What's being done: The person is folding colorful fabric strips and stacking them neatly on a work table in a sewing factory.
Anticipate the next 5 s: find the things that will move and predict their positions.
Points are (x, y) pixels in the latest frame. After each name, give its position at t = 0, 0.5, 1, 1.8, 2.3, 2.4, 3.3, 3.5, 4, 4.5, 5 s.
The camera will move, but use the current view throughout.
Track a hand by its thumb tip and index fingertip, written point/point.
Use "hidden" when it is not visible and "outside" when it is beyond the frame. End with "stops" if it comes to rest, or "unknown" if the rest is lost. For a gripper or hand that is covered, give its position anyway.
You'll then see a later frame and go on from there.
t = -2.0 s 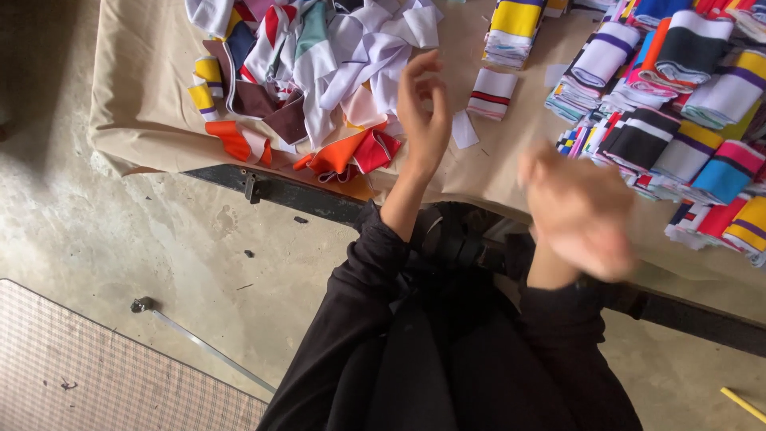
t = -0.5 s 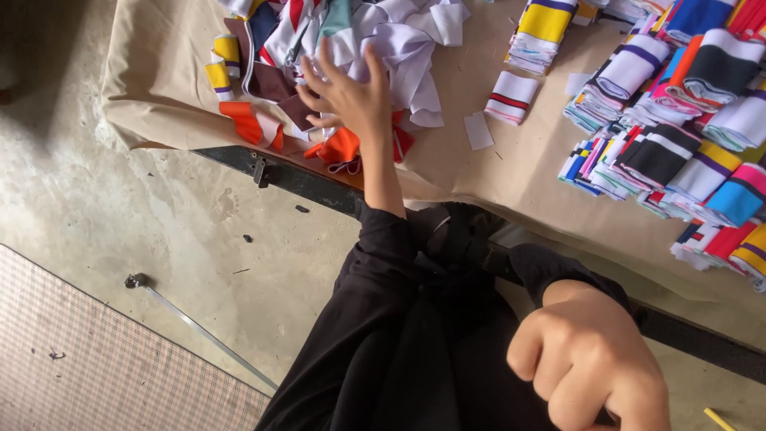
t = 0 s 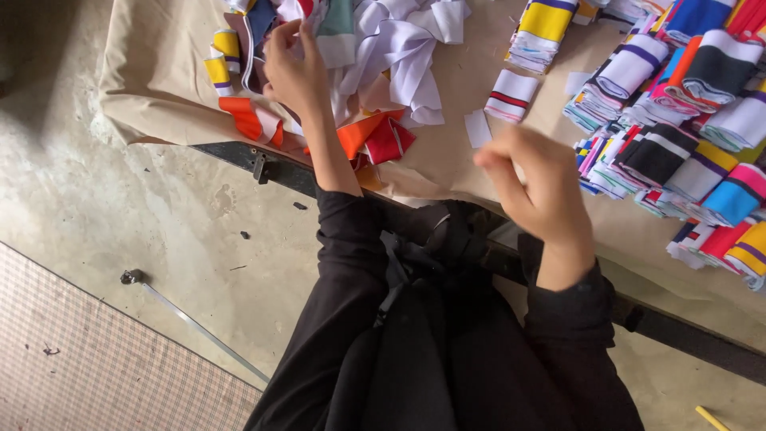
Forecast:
pink and white fabric strip: hidden hidden outside (504, 149) (519, 167) (506, 154) (497, 161) (503, 165) stops
left hand: (304, 28)/(300, 27) outside outside (495, 115)/(509, 69) (461, 132)/(465, 138) (452, 100)/(461, 93) (518, 134)/(528, 92) (525, 136)/(536, 100) (528, 129)/(534, 91) (520, 129)/(530, 120) (512, 110)/(520, 121)
right hand: (492, 158)/(491, 169) (451, 145)/(475, 155) (481, 151)/(468, 132) (519, 137)/(513, 134) (600, 169)/(603, 165) (603, 171)/(592, 166) (510, 175)/(509, 147) (525, 148)/(533, 142) (540, 132)/(541, 131) (547, 139)/(540, 143) (556, 138)/(530, 139)

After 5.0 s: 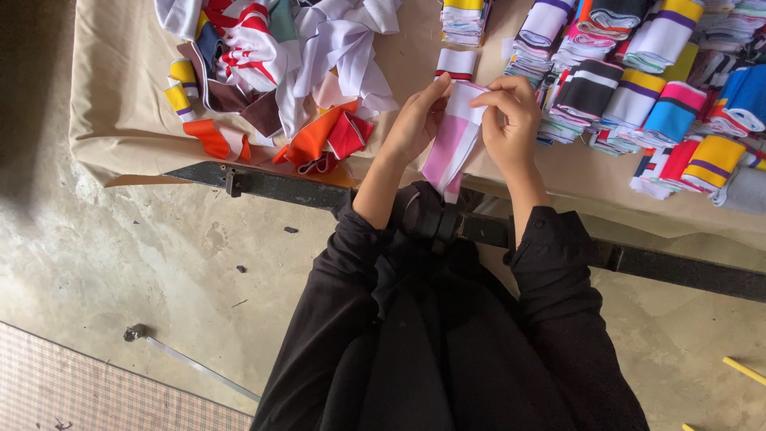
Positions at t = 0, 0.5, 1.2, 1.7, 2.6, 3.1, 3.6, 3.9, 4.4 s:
pink and white fabric strip: (455, 135) (451, 131) (459, 126) (457, 130) (458, 124) (458, 130) (453, 118) (464, 111) (460, 115)
left hand: (452, 82)/(462, 91) (455, 85)/(462, 82) (465, 100)/(469, 79) (447, 85)/(459, 96) (450, 76)/(465, 92) (454, 89)/(465, 84) (452, 84)/(456, 63) (441, 72)/(460, 76) (441, 78)/(461, 76)
right hand: (496, 99)/(472, 104) (473, 102)/(469, 89) (487, 92)/(485, 89) (496, 94)/(479, 104) (477, 96)/(478, 95) (491, 99)/(478, 79) (464, 104)/(464, 86) (478, 95)/(478, 95) (485, 105)/(470, 104)

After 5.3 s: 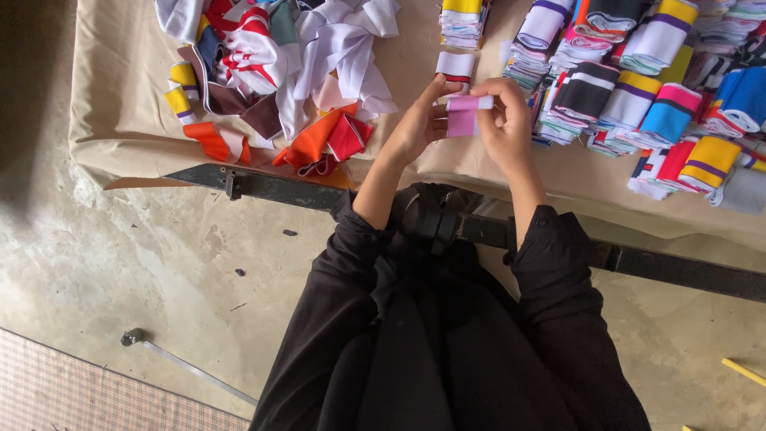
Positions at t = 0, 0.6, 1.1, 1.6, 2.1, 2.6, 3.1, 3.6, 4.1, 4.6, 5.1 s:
pink and white fabric strip: (464, 115) (453, 94) (460, 92) (468, 74) (454, 58) (455, 60) (456, 63) (451, 63) stops
left hand: (440, 78)/(462, 88) (451, 87)/(444, 59) (450, 86)/(436, 64) (434, 77)/(436, 72) (441, 73)/(440, 63) (444, 76)/(441, 62) (445, 74)/(438, 75) (426, 70)/(425, 57) (372, 65)/(374, 48) (237, 53)/(220, 50) (219, 52)/(197, 43)
right hand: (483, 102)/(472, 97) (464, 108)/(465, 96) (469, 98)/(468, 97) (471, 86)/(475, 84) (462, 74)/(468, 68) (464, 77)/(464, 71) (461, 86)/(465, 67) (464, 75)/(466, 60) (467, 70)/(460, 62) (461, 73)/(452, 70) (459, 74)/(450, 72)

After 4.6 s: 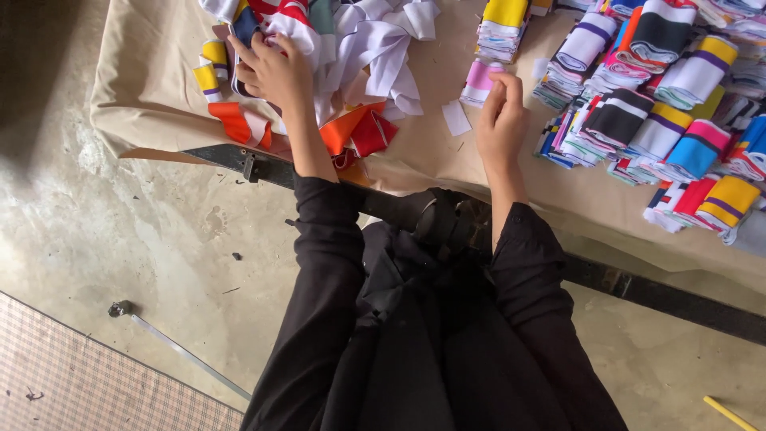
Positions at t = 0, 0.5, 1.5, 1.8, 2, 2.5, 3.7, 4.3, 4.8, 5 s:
navy and yellow fabric strip: (244, 24) (255, 19) (461, 88) (486, 96) (481, 95) (491, 104) (470, 118) (464, 141) (494, 153) (469, 137)
left hand: (274, 38)/(257, 33) (259, 35)/(238, 23) (452, 102)/(460, 86) (440, 104)/(443, 93) (443, 102)/(444, 96) (461, 78)/(469, 88) (451, 83)/(456, 88) (459, 78)/(468, 90) (458, 77)/(471, 84) (449, 73)/(459, 77)
right hand: (500, 85)/(491, 80) (498, 85)/(489, 82) (482, 86)/(475, 90) (514, 84)/(500, 82) (518, 82)/(513, 71) (537, 95)/(510, 82) (482, 127)/(474, 139) (483, 121)/(470, 105) (500, 183)/(486, 185) (496, 198)/(475, 185)

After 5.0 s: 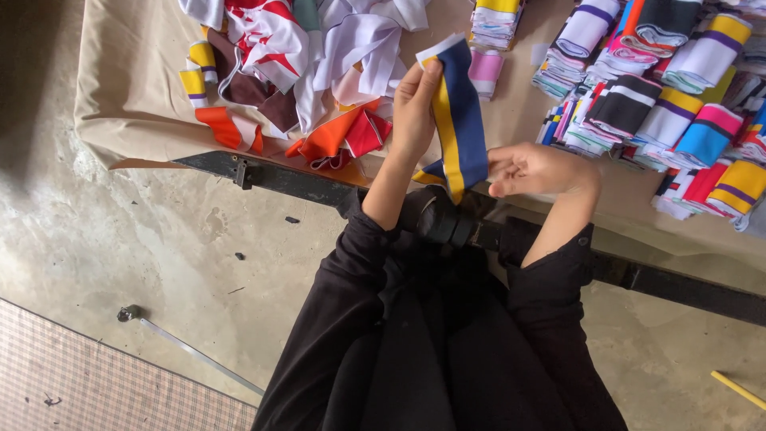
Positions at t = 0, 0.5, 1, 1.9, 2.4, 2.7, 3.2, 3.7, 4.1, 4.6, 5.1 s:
navy and yellow fabric strip: (461, 134) (475, 137) (469, 140) (473, 136) (469, 135) (470, 129) (475, 127) (476, 128) (479, 106) (498, 83) (485, 82)
left hand: (436, 69)/(447, 72) (453, 73)/(468, 75) (471, 85)/(485, 90) (474, 89)/(487, 79) (478, 87)/(482, 104) (474, 81)/(476, 98) (478, 83)/(473, 105) (477, 79)/(474, 101) (478, 70)/(466, 95) (490, 2)/(503, 14) (476, 38)/(465, 67)
right hand: (491, 195)/(470, 182) (484, 163)/(490, 150) (486, 105)/(501, 91) (508, 98)/(497, 98) (503, 92)/(487, 89) (523, 103)/(497, 124) (589, 306)/(500, 297) (523, 274)/(495, 286) (422, 189)/(404, 185) (418, 218)/(417, 195) (453, 168)/(428, 174)

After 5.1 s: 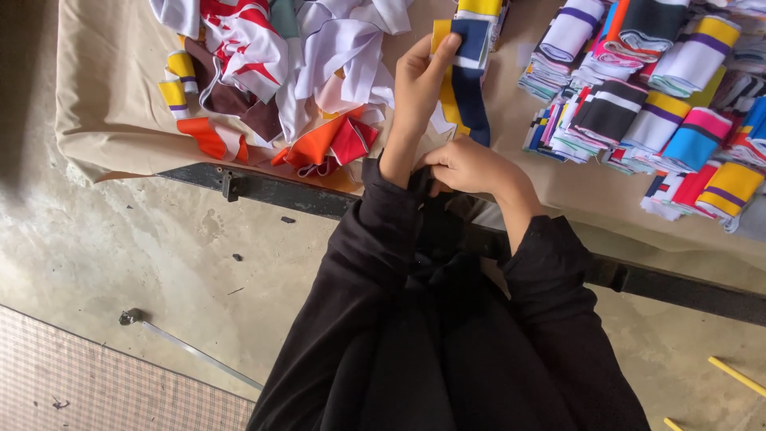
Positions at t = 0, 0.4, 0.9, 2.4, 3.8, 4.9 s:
navy and yellow fabric strip: (466, 84) (459, 98) (471, 118) (461, 117) (466, 127) (461, 128)
left hand: (454, 38)/(445, 68) (449, 54)/(453, 69) (469, 83)/(479, 60) (460, 70)/(475, 66) (468, 85)/(467, 98) (474, 91)/(475, 84)
right hand: (438, 170)/(413, 177) (462, 140)/(447, 133) (480, 91)/(485, 78) (465, 101)/(492, 43) (500, 91)/(482, 93) (485, 97)/(478, 86)

